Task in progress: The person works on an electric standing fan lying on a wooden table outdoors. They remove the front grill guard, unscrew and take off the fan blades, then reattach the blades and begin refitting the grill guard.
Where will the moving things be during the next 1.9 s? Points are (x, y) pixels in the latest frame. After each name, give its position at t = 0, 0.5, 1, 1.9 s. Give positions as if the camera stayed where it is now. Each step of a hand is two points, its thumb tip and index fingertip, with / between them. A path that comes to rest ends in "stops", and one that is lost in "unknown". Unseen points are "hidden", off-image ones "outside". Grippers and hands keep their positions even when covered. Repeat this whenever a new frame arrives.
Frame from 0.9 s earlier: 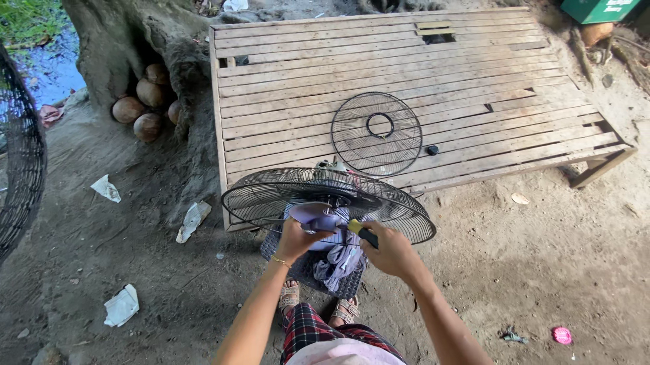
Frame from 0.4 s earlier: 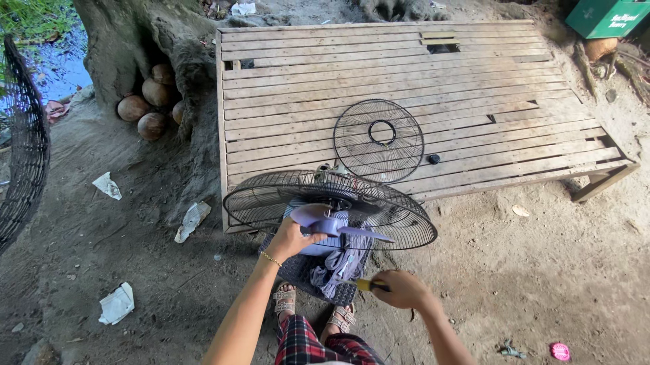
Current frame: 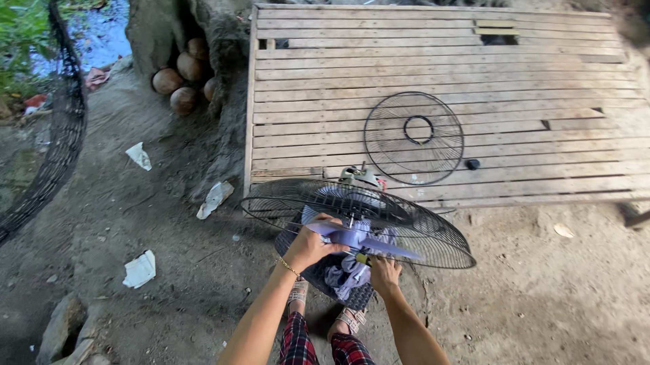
purple fan blade: (351, 237) (353, 249) (354, 244) (361, 218)
yellow and black screwdriver: (364, 260) (358, 259) (352, 259) (343, 268)
left hand: (349, 251)/(342, 226) (345, 264)/(336, 237) (349, 255)/(342, 228) (357, 205)/(353, 206)
right hand: (370, 263)/(365, 246) (364, 253)/(364, 248) (365, 262)/(361, 243) (380, 213)/(364, 211)

